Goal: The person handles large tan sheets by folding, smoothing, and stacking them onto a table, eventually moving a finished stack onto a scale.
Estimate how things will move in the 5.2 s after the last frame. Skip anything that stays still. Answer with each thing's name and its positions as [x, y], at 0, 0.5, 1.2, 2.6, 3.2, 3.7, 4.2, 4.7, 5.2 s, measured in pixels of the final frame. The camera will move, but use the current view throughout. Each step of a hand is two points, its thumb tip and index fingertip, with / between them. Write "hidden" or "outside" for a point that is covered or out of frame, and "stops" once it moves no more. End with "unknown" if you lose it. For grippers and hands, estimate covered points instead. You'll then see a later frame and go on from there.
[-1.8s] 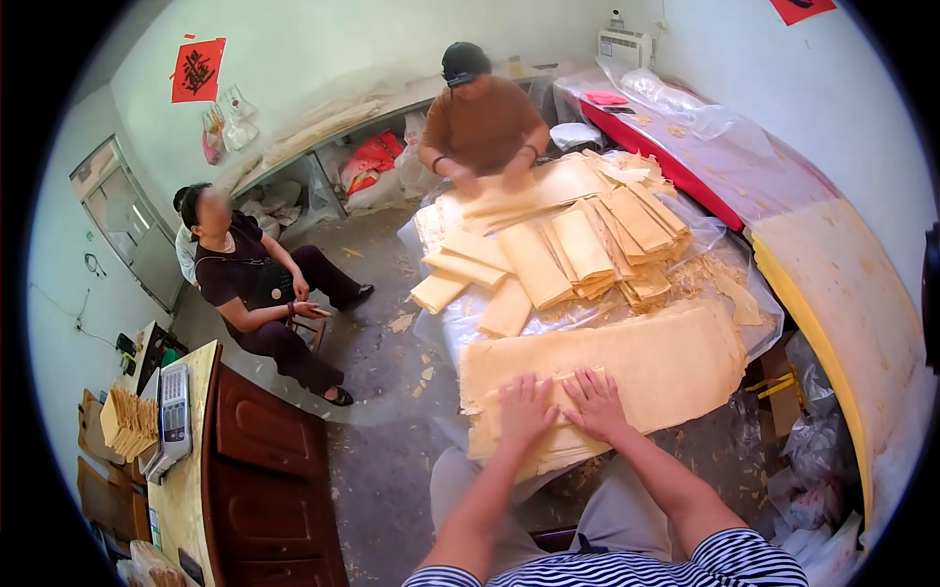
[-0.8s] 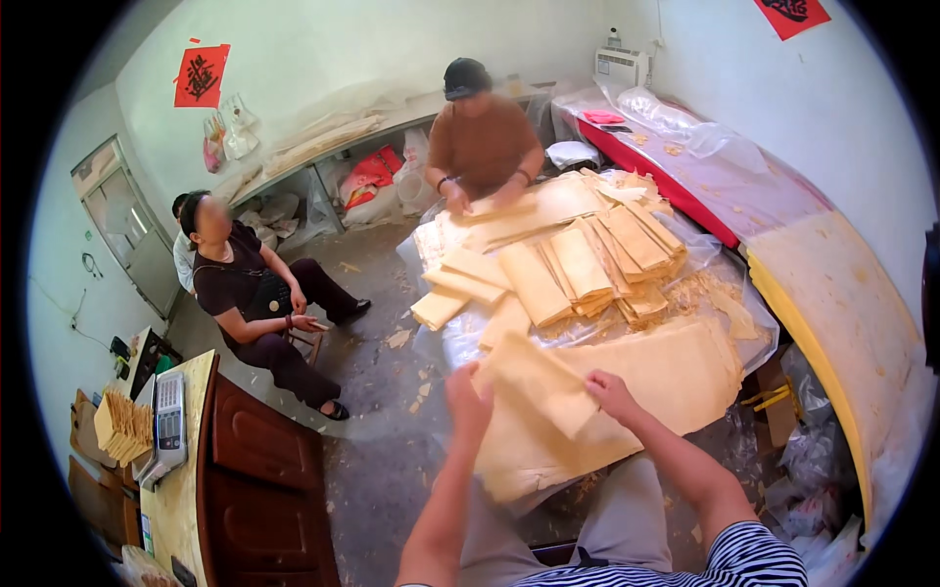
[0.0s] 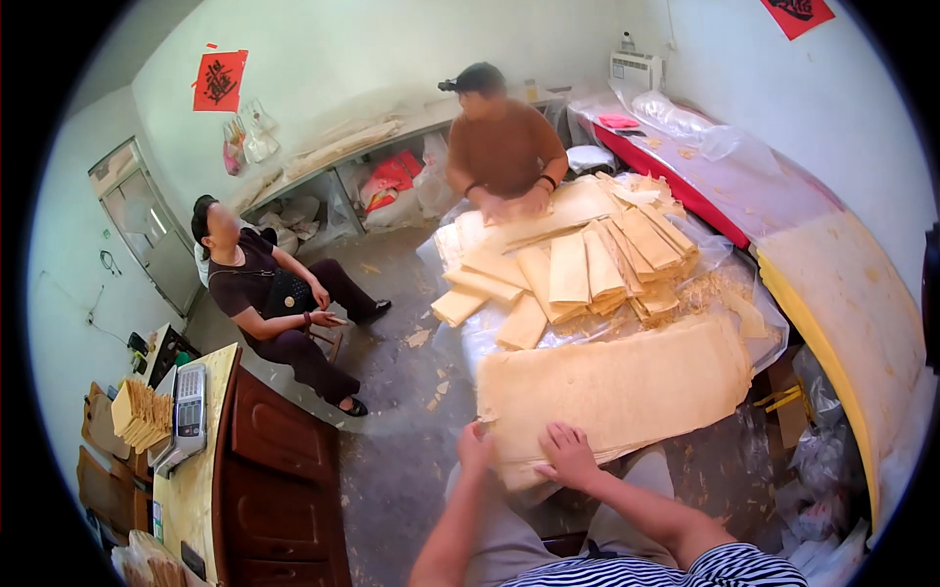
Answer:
large tan sheet: [614, 389] [614, 389] [603, 401] [646, 380] [700, 360] [758, 312] [644, 379] [611, 367] [575, 400]
left hand: [490, 436]/[478, 424] [520, 435]/[515, 430] [526, 431]/[527, 425] [549, 431]/[546, 410] [576, 429]/[577, 402] [576, 424]/[577, 398] [530, 409]/[541, 407] [482, 400]/[487, 390] [440, 427]/[447, 420]
right hand: [541, 464]/[547, 435] [538, 463]/[547, 432] [544, 435]/[548, 430] [636, 388]/[632, 389] [767, 335]/[757, 330] [786, 251]/[773, 250] [558, 466]/[553, 460] [679, 376]/[682, 360] [690, 364]/[700, 351]

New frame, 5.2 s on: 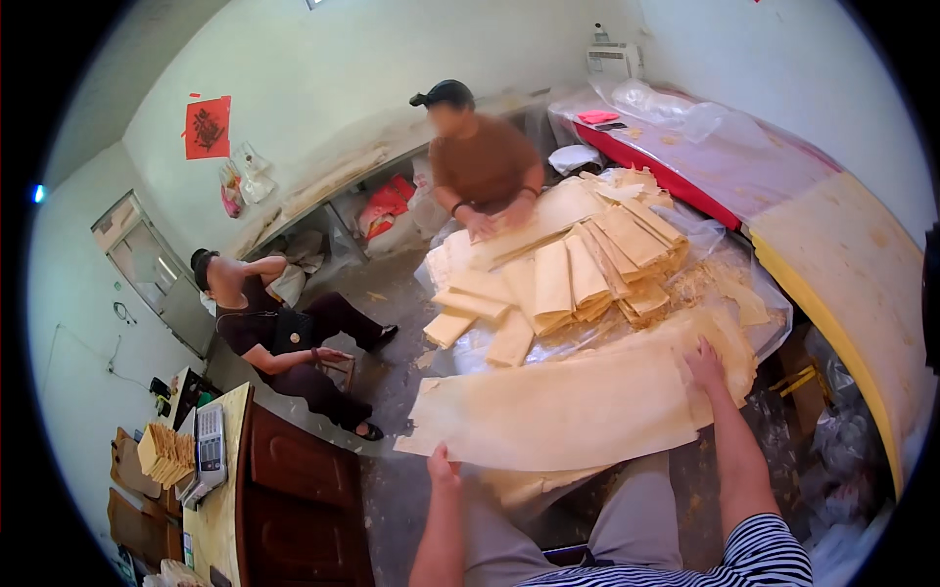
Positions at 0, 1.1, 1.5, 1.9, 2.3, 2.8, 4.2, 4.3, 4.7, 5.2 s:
large tan sheet: [558, 411] [602, 400] [582, 418] [559, 415] [562, 418] [570, 428] [595, 436] [592, 434] [594, 423] [596, 425]
left hand: [443, 443]/[450, 435] [613, 469]/[613, 426] [573, 483]/[579, 442] [572, 465]/[573, 458] [559, 455]/[567, 454] [557, 481]/[555, 461] [539, 485]/[562, 467] [539, 480]/[558, 463] [544, 434]/[543, 433] [601, 437]/[592, 406]
right hand: [691, 358]/[702, 342] [676, 433]/[682, 429] [639, 462]/[636, 462] [588, 458]/[586, 440] [598, 453]/[581, 425] [600, 457]/[591, 444] [686, 385]/[687, 380] [691, 388]/[690, 380] [639, 406]/[640, 408] [641, 415]/[648, 401]

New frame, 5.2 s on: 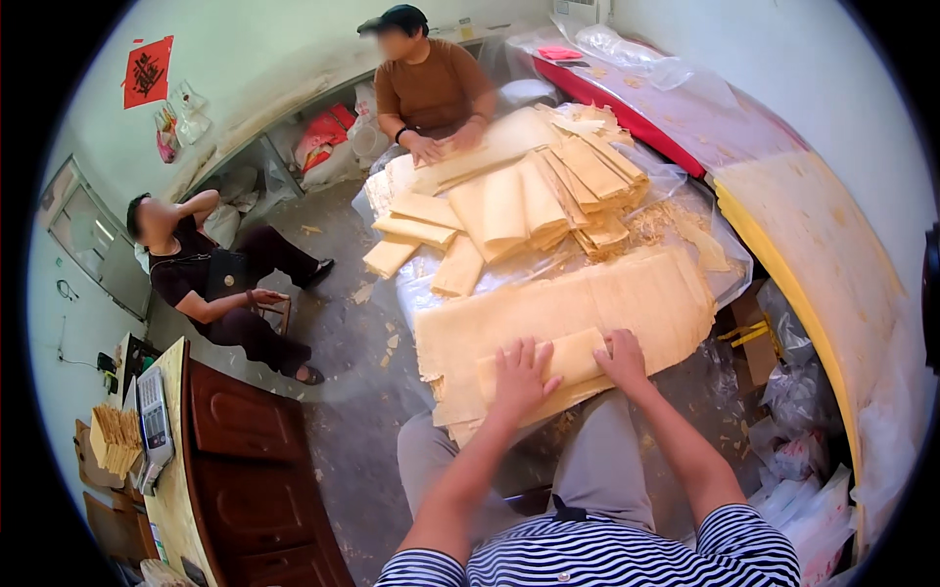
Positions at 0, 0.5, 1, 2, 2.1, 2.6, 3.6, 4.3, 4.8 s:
large tan sheet: [551, 364] [547, 369] [529, 321] hidden hidden hidden hidden hidden hidden
stack of folded tan sheets: hidden hidden hidden [492, 215] [448, 208] [426, 229] [433, 223] [416, 219] [402, 266]
folded tan sheet: [414, 230] [414, 230] [414, 230] [414, 230] [414, 230] [390, 229] hidden hidden hidden
folded tan sheet: [389, 255] [389, 255] [389, 255] [389, 255] [389, 255] [389, 255] [389, 255] [389, 255] [436, 268]
left hand: [558, 377]/[547, 343] [543, 393]/[530, 353] [444, 343]/[434, 328] [492, 227]/[475, 226] [454, 225]/[435, 223] [420, 232]/[403, 241] [414, 231]/[417, 232] [401, 225]/[402, 226] [391, 272]/[387, 242]
right hand: [597, 353]/[605, 340] [562, 396]/[560, 356] [577, 330]/[576, 320] [505, 224]/[514, 205] [489, 207]/[497, 193] [451, 215]/[454, 203] [466, 219]/[460, 211] [436, 227]/[444, 231] [482, 301]/[501, 291]

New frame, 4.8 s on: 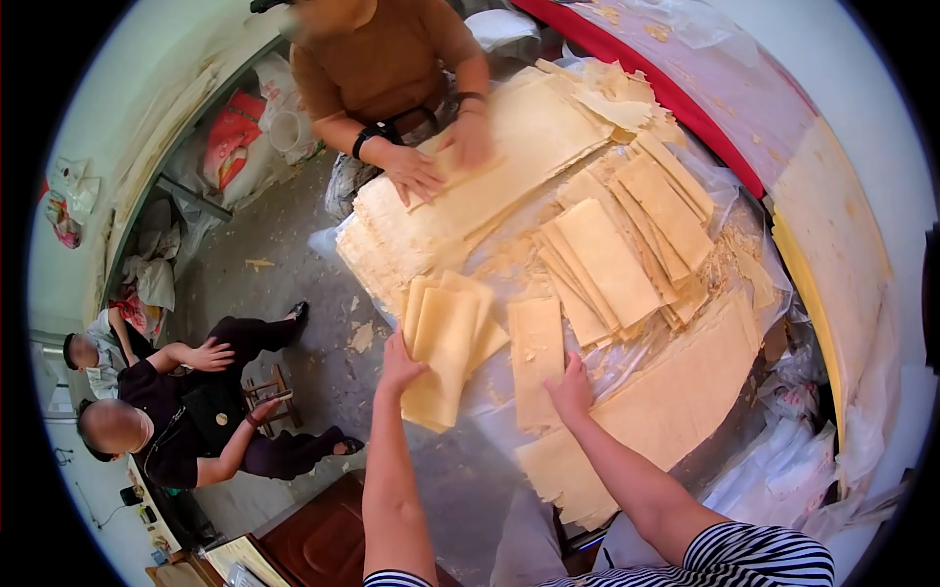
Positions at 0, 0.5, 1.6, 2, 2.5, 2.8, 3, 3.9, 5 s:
stack of folded tan sheets: [441, 349] [485, 362] [543, 356] [540, 354] [492, 499] outside outside outside outside
folded tan sheet: [538, 362] [512, 361] hidden hidden hidden hidden hidden hidden hidden
left hand: [432, 363]/[405, 318] [479, 390]/[464, 363] [537, 364]/[523, 338] [545, 361]/[522, 341] [486, 496]/[478, 459] [463, 576]/[483, 543] outside/[443, 575] outside outside
right hand: [556, 377]/[572, 359] [545, 367]/[551, 352] [552, 365]/[557, 345] [541, 376]/[548, 344] [528, 469]/[505, 421] [407, 526]/[385, 531] outside/[343, 583] outside [274, 561]/[266, 547]

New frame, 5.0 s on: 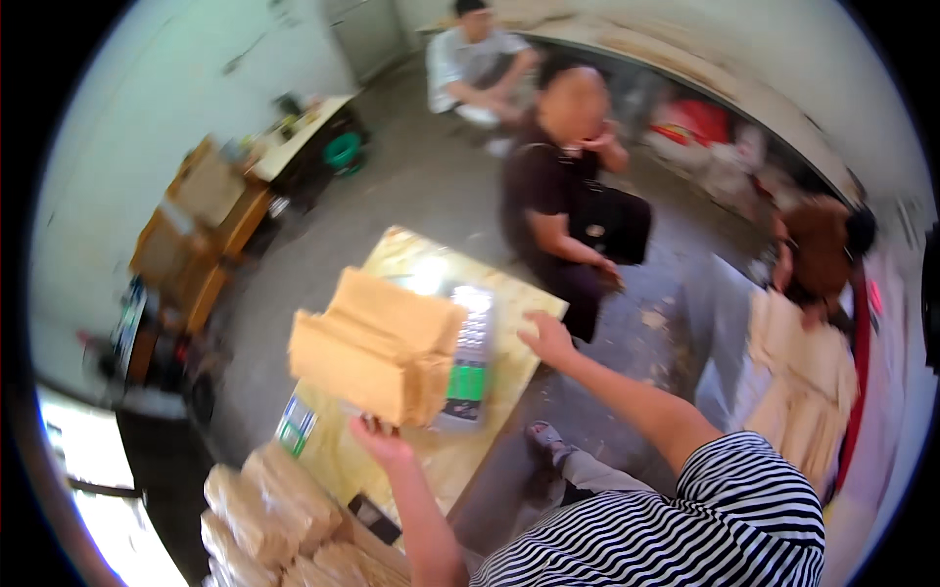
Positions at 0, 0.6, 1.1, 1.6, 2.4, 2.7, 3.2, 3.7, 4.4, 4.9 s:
left hand: [359, 417]/[362, 407] [580, 466]/[579, 453] [666, 485]/[666, 476] [683, 501]/[683, 496] [660, 506]/[658, 495] [677, 492]/[677, 483] [681, 489]/[683, 481] [690, 487]/[693, 475] [716, 514]/[719, 490] [708, 503]/[706, 481]
right hand: [526, 336]/[530, 320] [606, 525]/[610, 516] [633, 561]/[635, 553] [663, 569]/[661, 566] [691, 537]/[687, 538] [693, 535]/[686, 533] [701, 527]/[712, 520] [689, 509]/[707, 499] [727, 509]/[723, 504] [723, 543]/[720, 537]

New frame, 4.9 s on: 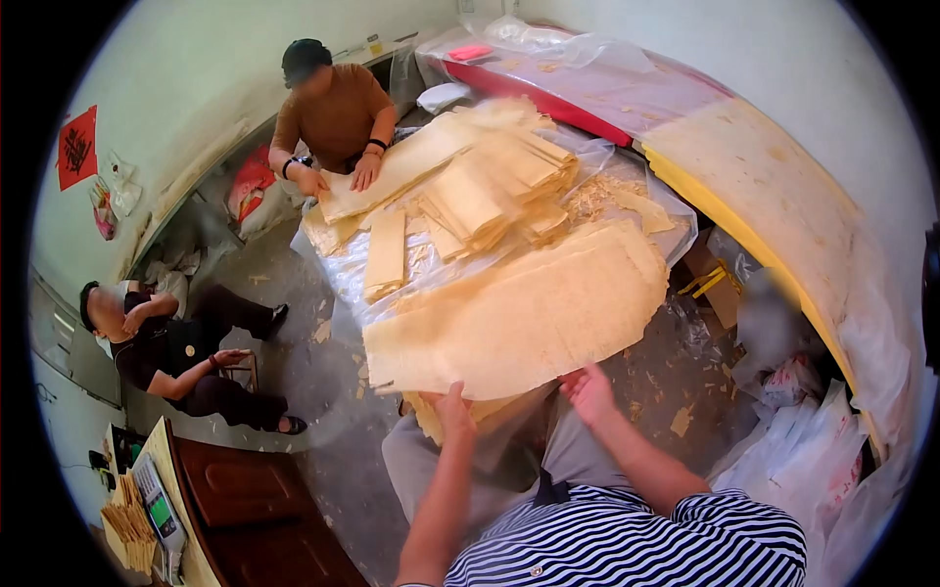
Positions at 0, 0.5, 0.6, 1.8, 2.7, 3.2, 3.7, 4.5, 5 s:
large tan sheet: [517, 320] [472, 333] [466, 337] [495, 339] [500, 356] [492, 360] [404, 242] [395, 246] [395, 246]
large tan sheet: hidden [588, 288] [588, 288] [588, 288] [588, 288] [588, 288] [588, 288] [524, 323] [524, 321]
left hand: [457, 384]/[427, 374] [424, 389]/[435, 381] [426, 383]/[437, 377] [539, 399]/[526, 359] [479, 375]/[464, 369] [478, 375]/[471, 365] [397, 289]/[394, 287] [412, 352]/[408, 349] [438, 385]/[432, 367]
right hand: [584, 363]/[572, 365] [534, 343]/[521, 327] [502, 388]/[481, 371] [533, 311]/[537, 303] [492, 357]/[489, 328] [509, 336]/[510, 306] [510, 361]/[512, 331] [470, 403]/[469, 365] [453, 400]/[449, 370]

